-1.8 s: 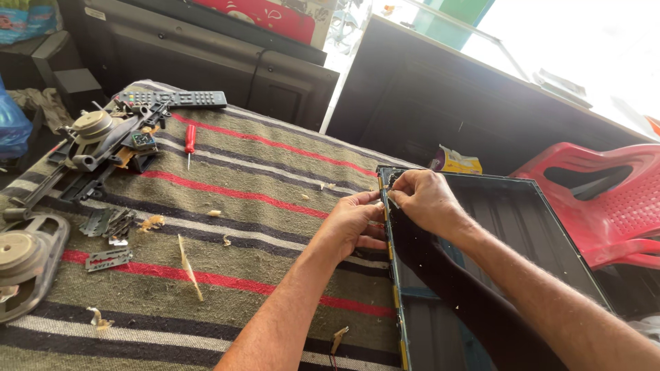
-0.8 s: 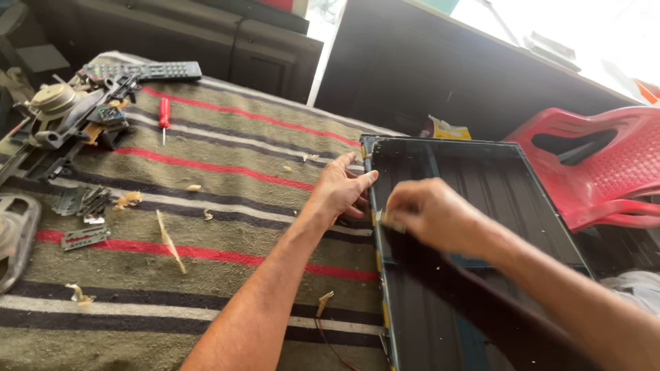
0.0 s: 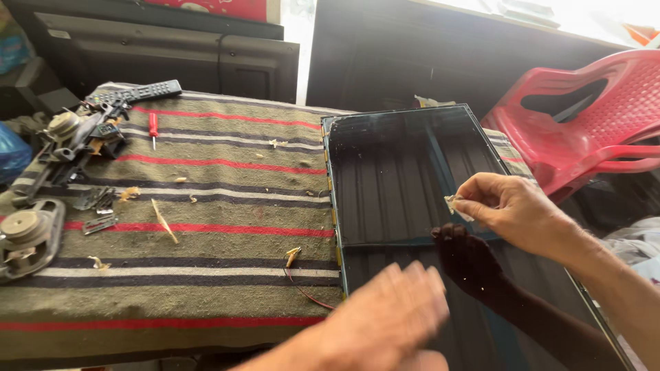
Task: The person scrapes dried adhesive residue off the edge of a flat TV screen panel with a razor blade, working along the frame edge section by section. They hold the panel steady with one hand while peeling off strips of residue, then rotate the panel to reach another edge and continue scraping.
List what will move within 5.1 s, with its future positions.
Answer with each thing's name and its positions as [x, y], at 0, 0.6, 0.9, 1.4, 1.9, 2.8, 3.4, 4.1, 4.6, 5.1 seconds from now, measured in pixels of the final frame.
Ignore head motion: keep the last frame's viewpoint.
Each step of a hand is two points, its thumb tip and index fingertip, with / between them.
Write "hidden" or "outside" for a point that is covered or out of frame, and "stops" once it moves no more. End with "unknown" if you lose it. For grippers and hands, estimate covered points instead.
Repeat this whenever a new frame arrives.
black flat TV screen panel: [438, 232] [438, 232] [438, 232] [438, 232] [438, 232] [436, 218] [435, 215] stops
small razor blade: [457, 206] [372, 243] [375, 244] [370, 229] [361, 224] [366, 235] [371, 238] [367, 225] [365, 219] [368, 215]
left hand: [431, 362]/[439, 302] [377, 263]/[361, 232] [352, 240]/[355, 245] [217, 241]/[218, 235] [340, 296]/[329, 269] [367, 271]/[361, 250] [370, 274]/[361, 252] [373, 277]/[366, 255] stops
right hand: [458, 206]/[459, 208] [373, 237]/[369, 243] [372, 234]/[372, 243] [367, 226]/[373, 223] [359, 222]/[365, 223] [369, 231]/[371, 228] [374, 236]/[378, 235] [370, 223]/[372, 223] [366, 217]/[370, 217] [369, 216]/[375, 217]

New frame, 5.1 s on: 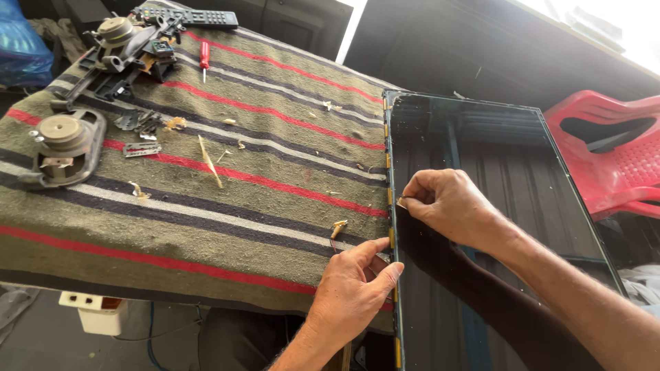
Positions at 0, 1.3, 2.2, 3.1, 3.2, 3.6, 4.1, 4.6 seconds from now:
black flat TV screen panel: [493, 214] [495, 225] [497, 235] [503, 238] [503, 238] [505, 241] [500, 249] [469, 236]
small razor blade: [402, 203] [400, 271] [399, 289] [402, 366] [401, 343] outside outside [355, 250]
left hand: [401, 268]/[391, 242] [390, 255]/[385, 232] [389, 250]/[384, 224] [362, 278]/[358, 244] [362, 324]/[353, 276] outside/[375, 356] outside/[347, 330] [291, 226]/[297, 215]
right hand: [404, 204]/[409, 207] [407, 271]/[407, 268] [401, 291]/[407, 289] [411, 370]/[407, 358] [408, 345]/[400, 331] outside outside [357, 251]/[358, 245]

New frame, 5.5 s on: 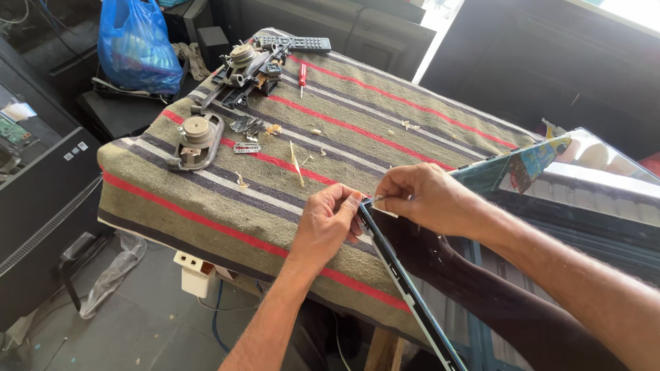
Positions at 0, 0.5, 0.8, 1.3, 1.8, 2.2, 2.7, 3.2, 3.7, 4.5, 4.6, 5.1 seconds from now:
black flat TV screen panel: [541, 258] [542, 257] [544, 257] [544, 258] [540, 260] [541, 261] [543, 262] [545, 264] [551, 264] stops
small razor blade: [383, 209] [388, 233] [376, 214] [387, 233] [394, 244] [385, 229] [396, 248] [390, 236] [395, 248] [399, 238] stops
right hand: [377, 206]/[382, 206] [386, 233]/[395, 231] [376, 213]/[381, 209] [394, 233]/[394, 229] [400, 247]/[398, 241] [390, 231]/[393, 228] [398, 249]/[403, 246] [393, 236]/[396, 236] [404, 252]/[404, 255] [399, 242]/[405, 245] stops

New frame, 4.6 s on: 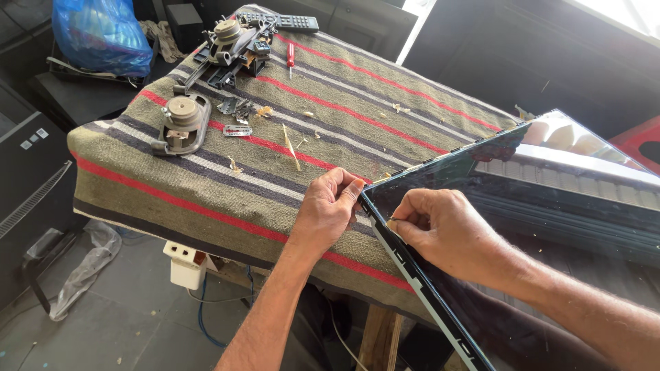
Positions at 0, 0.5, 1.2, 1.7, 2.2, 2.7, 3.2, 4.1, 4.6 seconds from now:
black flat TV screen panel: [536, 239] [537, 240] [537, 240] [535, 242] [532, 243] [531, 244] [531, 244] [528, 245] [524, 247]
small razor blade: [392, 224] [390, 220] [397, 225] [401, 239] [404, 241] [397, 221] [389, 214] [398, 230] [389, 223]
right hand: [393, 227]/[397, 230] [393, 223]/[396, 227] [395, 223]/[398, 227] [402, 238]/[406, 240] [401, 238]/[404, 240] [397, 221]/[401, 223] [390, 213]/[394, 218] [400, 229]/[406, 229] [392, 221]/[395, 220]

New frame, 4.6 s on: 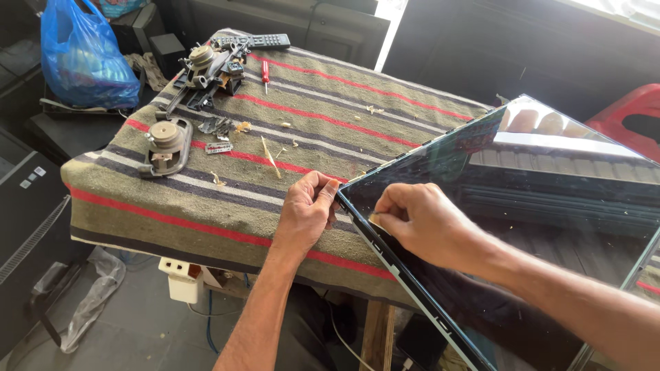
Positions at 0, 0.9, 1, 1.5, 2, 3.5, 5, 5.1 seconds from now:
small razor blade: [375, 220] [370, 214] [374, 219] [374, 220] [374, 221] [457, 212] [399, 233] [396, 239]
left hand: [336, 180]/[341, 190] [336, 181]/[341, 192] [335, 181]/[339, 192] [333, 181]/[337, 192] [332, 181]/[336, 193] [432, 318]/[415, 250] [325, 185]/[333, 200] [324, 185]/[332, 200]
right hand: [377, 218]/[380, 217] [369, 212]/[374, 212] [374, 219]/[380, 219] [374, 220]/[381, 218] [375, 221]/[379, 217] [464, 222]/[450, 196] [399, 228]/[400, 221] [400, 236]/[401, 229]

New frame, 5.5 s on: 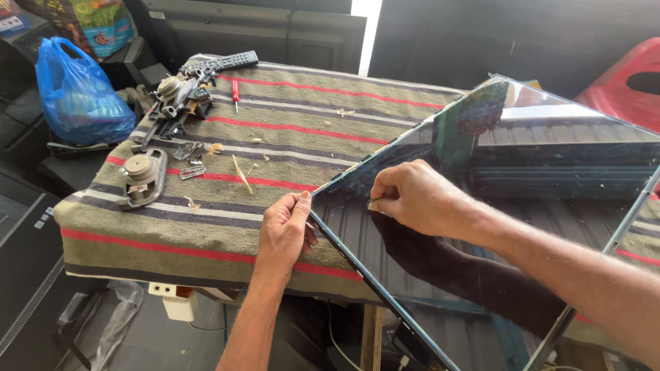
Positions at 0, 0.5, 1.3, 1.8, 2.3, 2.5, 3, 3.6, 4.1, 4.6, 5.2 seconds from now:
black flat TV screen panel: [490, 204] [488, 203] [487, 205] [478, 211] [479, 218] [481, 216] [477, 208] [474, 189] [475, 179] stops
small razor blade: [373, 206] [371, 239] [374, 219] [431, 271] [449, 326] [445, 326] outside [456, 280] [400, 283] [397, 295] [401, 296]
left hand: [307, 194]/[318, 206] [304, 192]/[316, 210] [315, 198]/[321, 206] [305, 197]/[311, 204] [302, 194]/[307, 202] [301, 194]/[306, 202] [297, 191]/[302, 200] [295, 143]/[304, 157] [307, 131]/[314, 142] [304, 136]/[312, 138] [301, 136]/[312, 135]
right hand: [373, 209]/[377, 205] [368, 238]/[370, 228] [369, 216]/[369, 215] [437, 271]/[439, 264] [459, 331]/[460, 321] [454, 331]/[451, 321] outside [465, 285]/[465, 279] [395, 283]/[397, 281] [397, 298]/[405, 292] [407, 300]/[413, 304]

